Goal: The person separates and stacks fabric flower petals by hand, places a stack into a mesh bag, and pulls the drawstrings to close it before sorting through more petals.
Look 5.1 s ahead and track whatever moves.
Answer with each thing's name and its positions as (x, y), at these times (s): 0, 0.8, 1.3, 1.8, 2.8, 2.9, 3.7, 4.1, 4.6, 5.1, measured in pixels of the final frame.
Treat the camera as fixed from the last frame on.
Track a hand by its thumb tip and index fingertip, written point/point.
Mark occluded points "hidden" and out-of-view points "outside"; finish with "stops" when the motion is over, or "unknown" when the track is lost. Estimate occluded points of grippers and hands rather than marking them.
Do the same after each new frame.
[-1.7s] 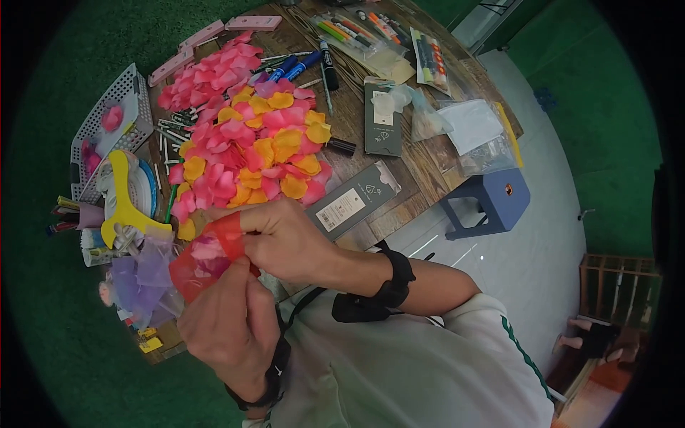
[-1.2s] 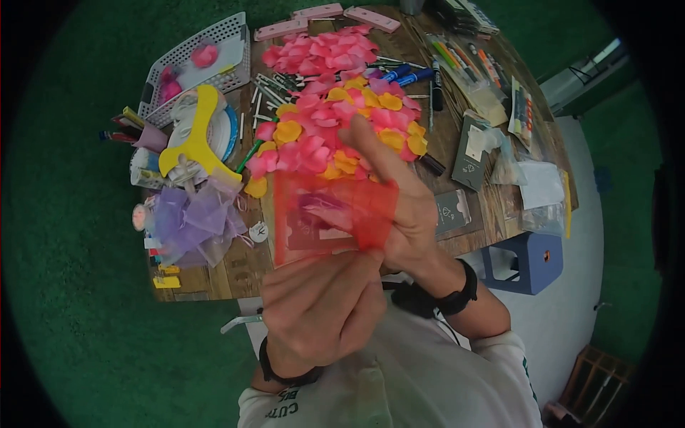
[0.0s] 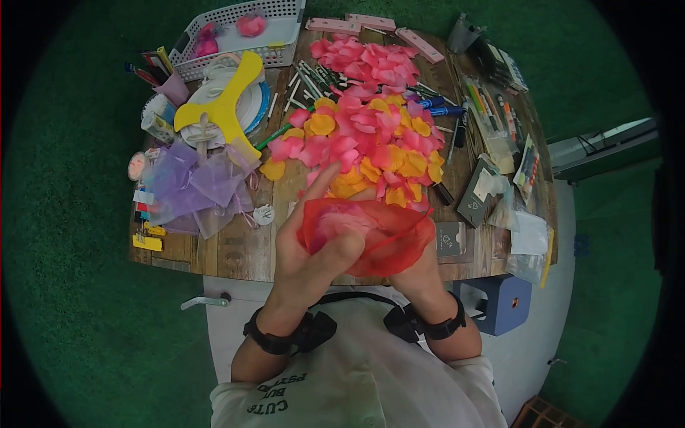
red mesh drawstring bag with petals: (362, 233) (353, 222) (335, 192) (339, 173) (376, 217) (376, 210) (378, 206) (374, 193) (380, 187) (361, 197)
left hand: (354, 241)/(331, 165) (343, 218)/(348, 208) (336, 195)/(331, 178) (337, 176)/(315, 153) (355, 192)/(366, 199) (352, 190)/(363, 200) (365, 209)/(362, 195) (369, 211)/(366, 195) (363, 216)/(365, 195) (342, 197)/(344, 162)
right hand: (353, 245)/(355, 209) (379, 234)/(381, 235) (382, 219)/(366, 186) (355, 218)/(385, 150) (418, 180)/(415, 160) (420, 182)/(422, 160) (406, 206)/(404, 188) (392, 215)/(388, 192) (390, 220)/(384, 198) (376, 278)/(365, 257)

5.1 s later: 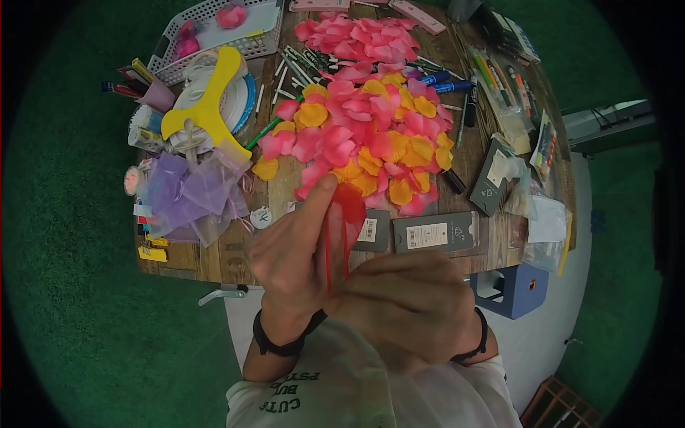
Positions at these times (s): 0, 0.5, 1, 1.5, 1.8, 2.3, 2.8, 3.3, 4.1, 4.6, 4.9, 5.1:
red mesh drawstring bag with petals: (345, 216) (377, 250) (332, 247) (366, 246) (353, 248) (368, 259) (359, 247) (349, 256) (351, 241) (353, 248) (349, 241) (352, 241)
left hand: (327, 211)/(322, 176) (384, 264)/(378, 216) (346, 210)/(307, 169) (372, 240)/(361, 194) (323, 200)/(355, 180) (344, 233)/(362, 191) (337, 241)/(349, 199) (306, 216)/(352, 193) (322, 216)/(343, 217) (331, 220)/(347, 211) (325, 215)/(345, 218) (318, 212)/(338, 232)
right hand: (365, 308)/(349, 290) (363, 346)/(343, 337) (366, 385)/(355, 383) (442, 300)/(465, 220) (398, 231)/(430, 141) (383, 221)/(383, 182) (387, 244)/(375, 216) (369, 240)/(370, 208) (398, 197)/(400, 170) (373, 221)/(372, 207) (391, 208)/(386, 193) (394, 203)/(394, 191)

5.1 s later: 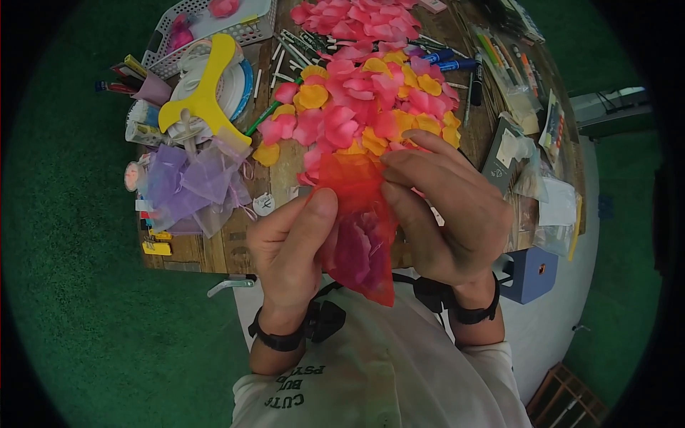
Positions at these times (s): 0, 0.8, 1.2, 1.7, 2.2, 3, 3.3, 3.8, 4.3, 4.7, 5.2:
red mesh drawstring bag with petals: (356, 225) (337, 221) (343, 226) (341, 224) (318, 239) (368, 261) (409, 237) (336, 179) (350, 237) (363, 267) (369, 258)
left hand: (319, 195)/(342, 216) (286, 195)/(320, 170) (389, 258)/(346, 147) (369, 215)/(345, 152) (265, 199)/(290, 133) (139, 273)/(144, 191) (295, 259)/(271, 172) (311, 192)/(323, 144) (307, 216)/(319, 173) (295, 227)/(337, 190) (318, 226)/(335, 175)
right hand: (401, 182)/(400, 169) (387, 208)/(386, 157) (380, 211)/(376, 168) (364, 244)/(359, 200) (355, 252)/(334, 214) (411, 243)/(388, 191) (452, 230)/(417, 161) (389, 242)/(373, 210) (403, 244)/(410, 209) (429, 241)/(439, 217) (404, 233)/(413, 166)

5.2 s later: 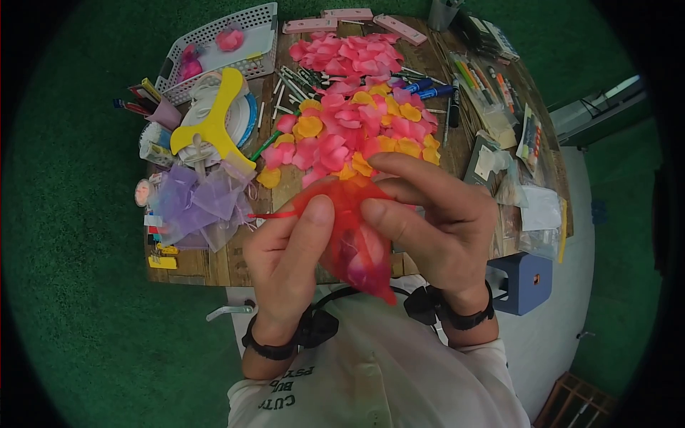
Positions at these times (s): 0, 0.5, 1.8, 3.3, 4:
red mesh drawstring bag with petals: (353, 233) (351, 229) (344, 237) (342, 233) (340, 240)
left hand: (315, 209)/(327, 177) (328, 224)/(294, 163) (325, 231)/(300, 172) (322, 207)/(303, 169) (327, 245)/(292, 208)
right hand: (378, 212)/(379, 163) (382, 203)/(386, 169) (392, 226)/(379, 188) (386, 282)/(371, 238) (378, 241)/(366, 198)

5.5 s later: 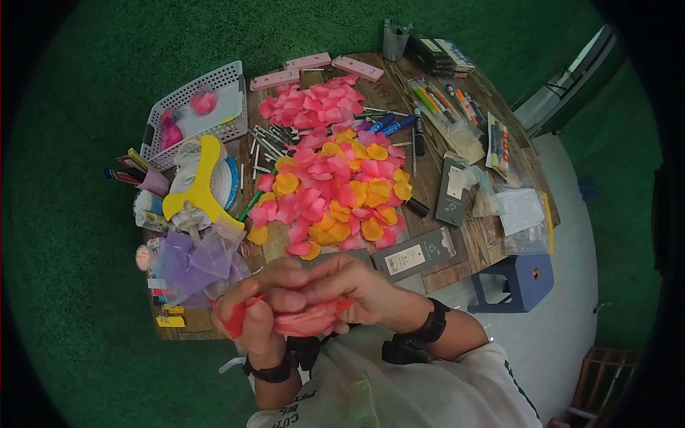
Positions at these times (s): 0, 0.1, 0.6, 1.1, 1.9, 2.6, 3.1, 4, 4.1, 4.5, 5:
red mesh drawstring bag with petals: (300, 319) (283, 313) (305, 284) (298, 268) (320, 245) (311, 265) (276, 250) hidden hidden hidden (194, 117)
left hand: (236, 291)/(230, 249) (229, 285)/(225, 247) (259, 288)/(242, 245) (265, 248)/(258, 223) (342, 277)/(303, 217) (305, 272)/(292, 231) (262, 258)/(250, 227) (220, 102)/(216, 99) (250, 104)/(244, 100) (231, 103)/(229, 100) (158, 131)/(161, 128)
right hand: (311, 289)/(286, 290) (303, 301)/(282, 289) (315, 256)/(293, 244) (301, 276)/(292, 245) (314, 240)/(311, 212) (310, 269)/(296, 241) (306, 265)/(298, 223) (332, 261)/(326, 231) (339, 261)/(333, 231) (360, 253)/(356, 226) (456, 204)/(461, 193)

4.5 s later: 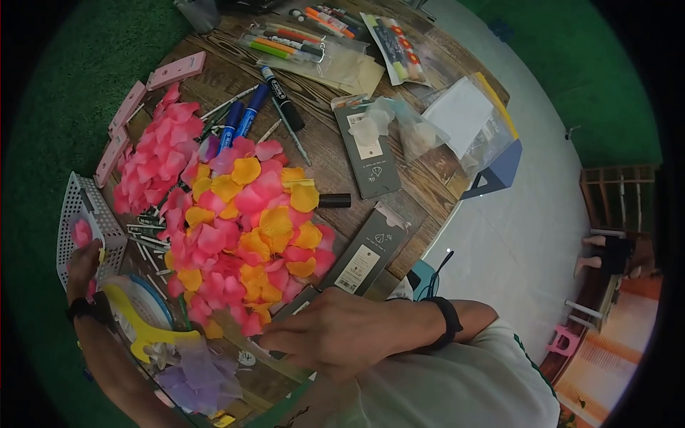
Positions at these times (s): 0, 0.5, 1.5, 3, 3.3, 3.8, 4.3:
white fabric petals: (370, 124) (370, 124) (367, 128) (359, 149) (344, 158) (314, 150) (323, 154)
white fabric petal: hidden hidden hidden hidden (353, 142) (352, 133) (335, 151)
left hand: (92, 231)/(90, 225) (76, 326)/(75, 314) (295, 261)/(276, 243) (359, 158)/(343, 141) (332, 158)/(342, 155) (285, 160)/(299, 143) (299, 170)/(317, 157)
right hand: (300, 359)/(274, 342) (379, 191)/(380, 169) (387, 119)/(386, 98) (379, 138)/(367, 129) (370, 153)/(355, 143) (363, 146)/(352, 136) (336, 176)/(326, 152)

